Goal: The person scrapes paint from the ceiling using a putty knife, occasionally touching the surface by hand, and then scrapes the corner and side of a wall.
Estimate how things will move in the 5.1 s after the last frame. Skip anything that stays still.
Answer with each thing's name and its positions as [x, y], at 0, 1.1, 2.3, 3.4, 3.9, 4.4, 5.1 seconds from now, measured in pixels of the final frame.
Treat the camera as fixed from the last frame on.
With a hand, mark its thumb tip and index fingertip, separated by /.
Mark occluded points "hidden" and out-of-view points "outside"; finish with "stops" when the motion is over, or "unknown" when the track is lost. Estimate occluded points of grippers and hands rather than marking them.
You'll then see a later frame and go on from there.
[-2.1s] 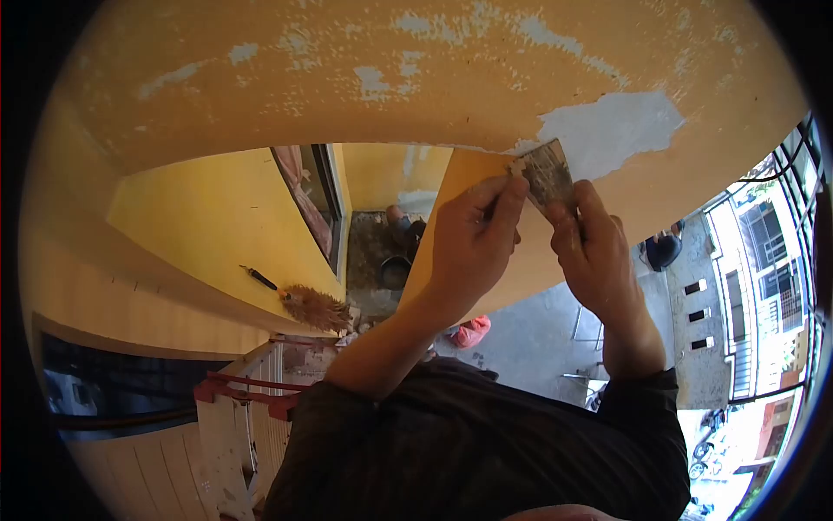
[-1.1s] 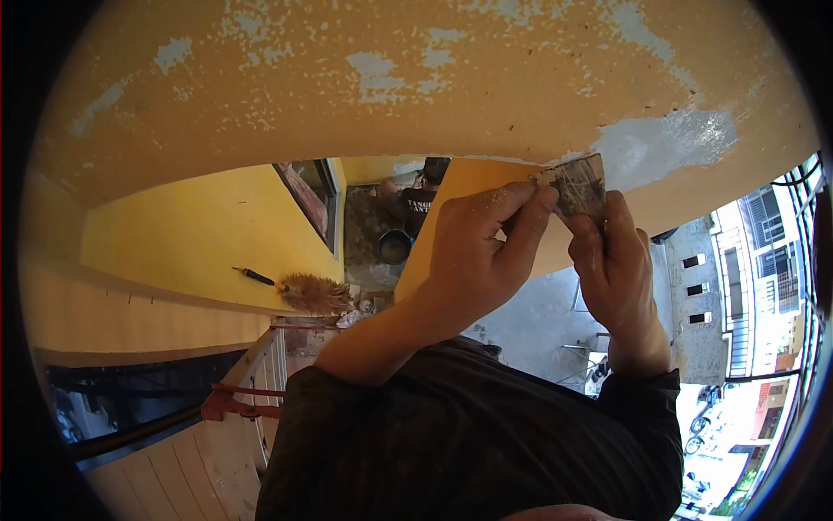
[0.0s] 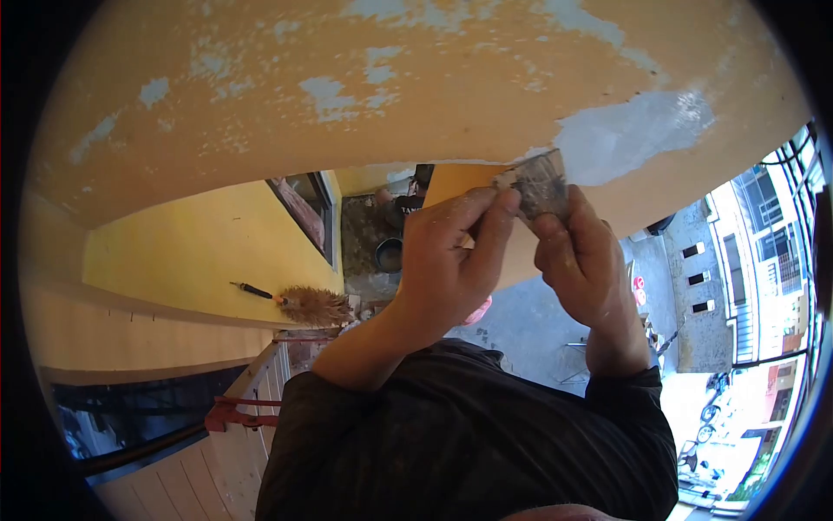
metal putty knife: [539, 188] [534, 215] [541, 179] [543, 170] [550, 177] [531, 185] [531, 183]
left hand: [511, 199]/[502, 218] [507, 226]/[508, 242] [518, 192]/[514, 209] [516, 188]/[513, 199] [525, 192]/[521, 208] [503, 193]/[497, 216] [507, 190]/[508, 201]
right hand: [541, 224]/[544, 208] [555, 257]/[561, 221] [545, 224]/[543, 176] [545, 216]/[541, 165] [550, 216]/[544, 169] [516, 222]/[527, 179] [526, 225]/[535, 180]

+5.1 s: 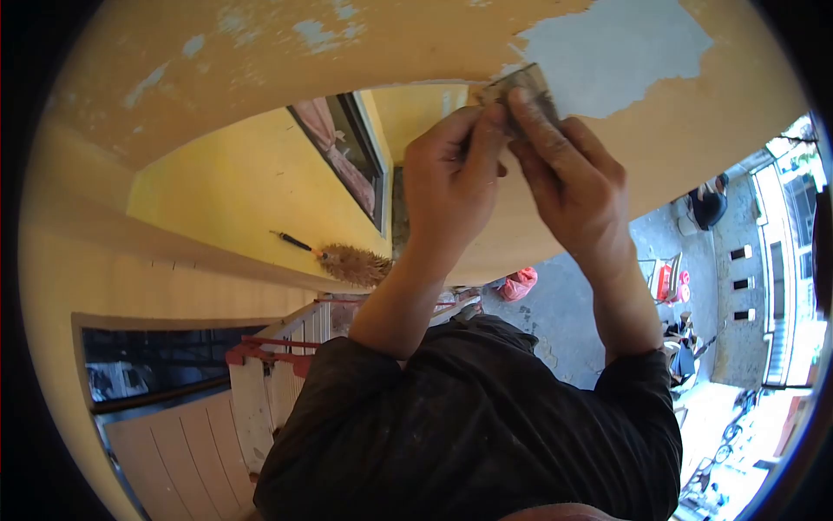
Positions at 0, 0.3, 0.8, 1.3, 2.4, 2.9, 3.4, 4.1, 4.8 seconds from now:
metal putty knife: [523, 104] [522, 105] [518, 105] [488, 82] [538, 222] [541, 183] [536, 108] [533, 91] [531, 81]
left hand: [497, 109]/[506, 127] [495, 107]/[501, 136] [492, 104]/[499, 133] [455, 86]/[473, 109] [463, 198]/[445, 159] [513, 188]/[514, 181] [518, 125]/[524, 136] [516, 108]/[522, 139] [525, 106]/[538, 130]
right hand: [524, 149]/[519, 95] [516, 145]/[509, 93] [510, 145]/[506, 94] [490, 127]/[481, 71] [546, 236]/[533, 217] [548, 201]/[532, 207] [550, 134]/[551, 133] [549, 124]/[555, 96] [552, 110]/[552, 90]

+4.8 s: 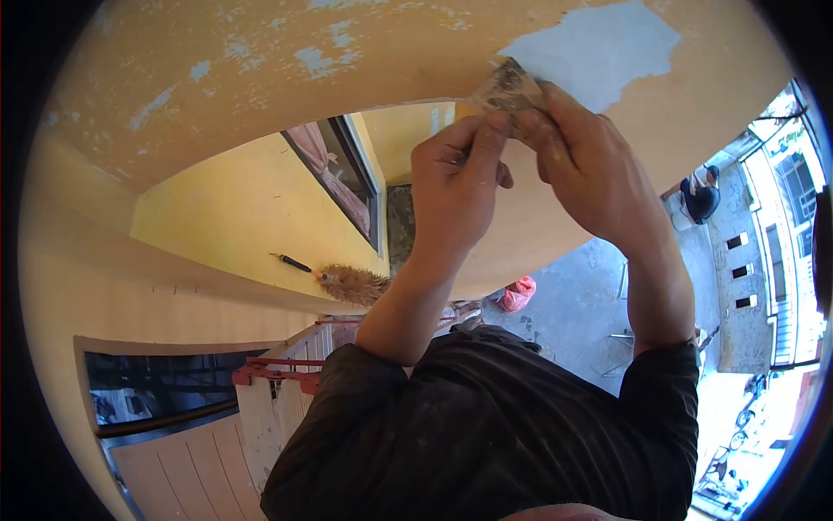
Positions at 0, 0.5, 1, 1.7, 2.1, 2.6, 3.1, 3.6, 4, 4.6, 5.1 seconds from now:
metal putty knife: [513, 94] [512, 82] [527, 75] [544, 64] [548, 58] [551, 57] [549, 54] [549, 48] [548, 62] [546, 48] [550, 55]
left hand: [509, 118]/[522, 140] [507, 111]/[517, 138] [518, 96]/[530, 115] [534, 81]/[538, 106] [542, 69]/[542, 107] [548, 74]/[549, 111] [538, 76]/[545, 106] [534, 63]/[542, 101] [529, 72]/[538, 101] [533, 71]/[537, 100] [538, 77]/[544, 110]
right hand: [533, 119]/[533, 101] [534, 108]/[540, 110] [550, 101]/[549, 107] [558, 94]/[549, 111] [562, 84]/[552, 109] [568, 84]/[558, 114] [564, 85]/[554, 112] [562, 79]/[555, 110] [557, 83]/[547, 109] [559, 75]/[543, 92] [560, 82]/[551, 115]

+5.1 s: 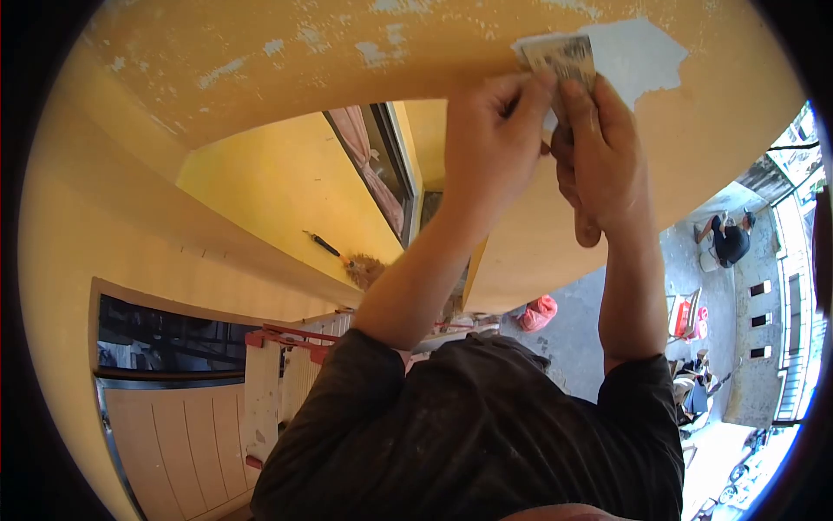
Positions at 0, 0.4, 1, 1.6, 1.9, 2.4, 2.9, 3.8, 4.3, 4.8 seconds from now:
metal putty knife: [564, 65] [562, 59] [564, 67] [560, 56] [561, 66] [560, 65] [578, 161] [523, 233] [553, 209] [547, 122]
left hand: [550, 82]/[557, 112] [547, 72]/[547, 115] [555, 71]/[554, 96] [548, 74]/[547, 114] [546, 79]/[547, 121] [549, 72]/[547, 110] [542, 33]/[542, 2] [592, 88]/outside [484, 168]/[465, 140] [540, 144]/[550, 150]
right hand: [571, 88]/[564, 117] [570, 82]/[562, 112] [570, 85]/[563, 116] [568, 80]/[561, 109] [567, 88]/[556, 110] [568, 82]/[552, 103] [584, 174]/[567, 178] [525, 244]/[521, 253] [556, 218]/[544, 228] [556, 143]/[552, 150]

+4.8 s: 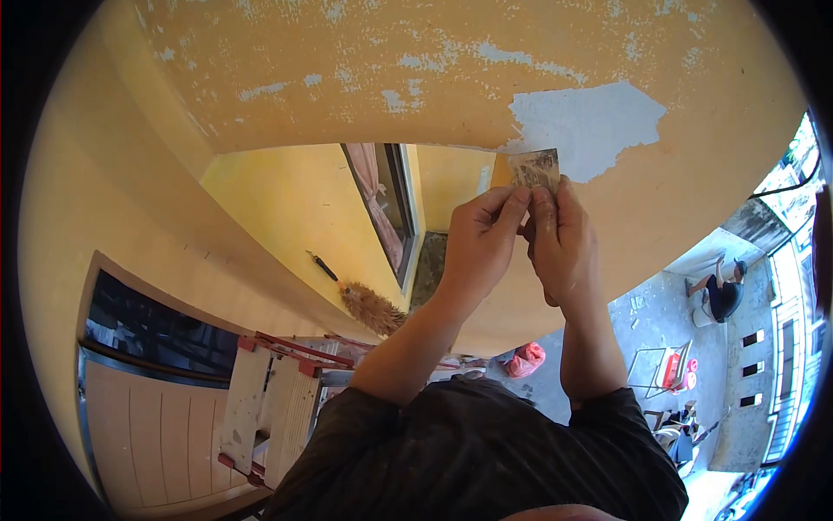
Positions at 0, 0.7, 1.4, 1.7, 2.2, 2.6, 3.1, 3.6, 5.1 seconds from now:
metal putty knife: [536, 173] [534, 161] [532, 161] [533, 162] [535, 161] [535, 164] [530, 161] [518, 162] [520, 163]
left hand: [528, 192]/[537, 198] [520, 177]/[532, 190] [521, 184]/[534, 194] [518, 183]/[534, 191] [528, 186]/[540, 192] [529, 187]/[543, 197] [522, 188]/[531, 199] [508, 180]/[522, 182] [517, 186]/[525, 185]
right hand: [542, 192]/[540, 198] [537, 178]/[538, 187] [538, 181]/[543, 186] [540, 182]/[543, 187] [544, 184]/[551, 191] [544, 180]/[552, 187] [536, 181]/[544, 187] [537, 193]/[536, 193] [535, 185]/[533, 179]

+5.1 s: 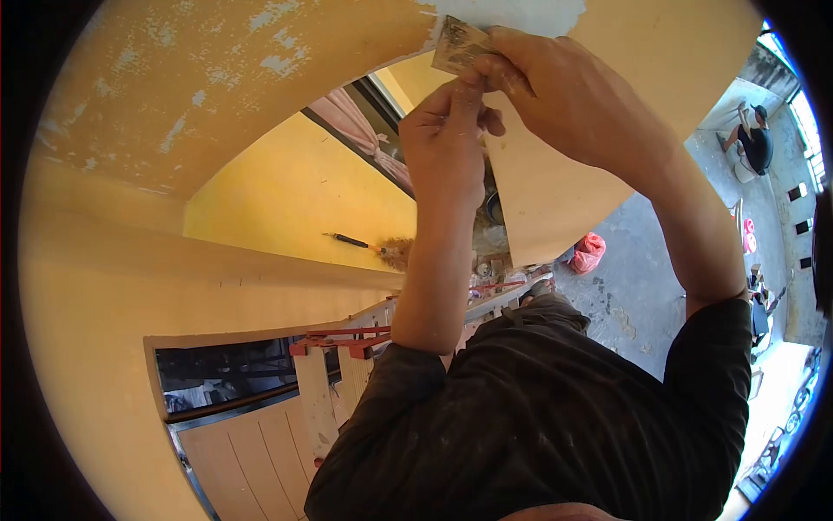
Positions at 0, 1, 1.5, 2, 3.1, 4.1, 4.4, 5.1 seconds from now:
metal putty knife: [463, 49] [562, 225] [556, 245] [565, 138] [485, 27] [484, 36] [471, 39] [473, 33]
left hand: [472, 77]/[486, 73] [454, 229]/[439, 229] [508, 217]/[497, 201] [530, 142]/[498, 170] [466, 46]/[508, 61] [467, 61]/[498, 68] [457, 64]/[492, 81] [473, 63]/[502, 81]
right hand: [492, 66]/[491, 62] [565, 233]/[575, 237] [562, 259]/[556, 246] [571, 178]/[572, 102] [542, 69]/[483, 20] [526, 77]/[471, 33] [521, 78]/[467, 37] [502, 67]/[454, 29]

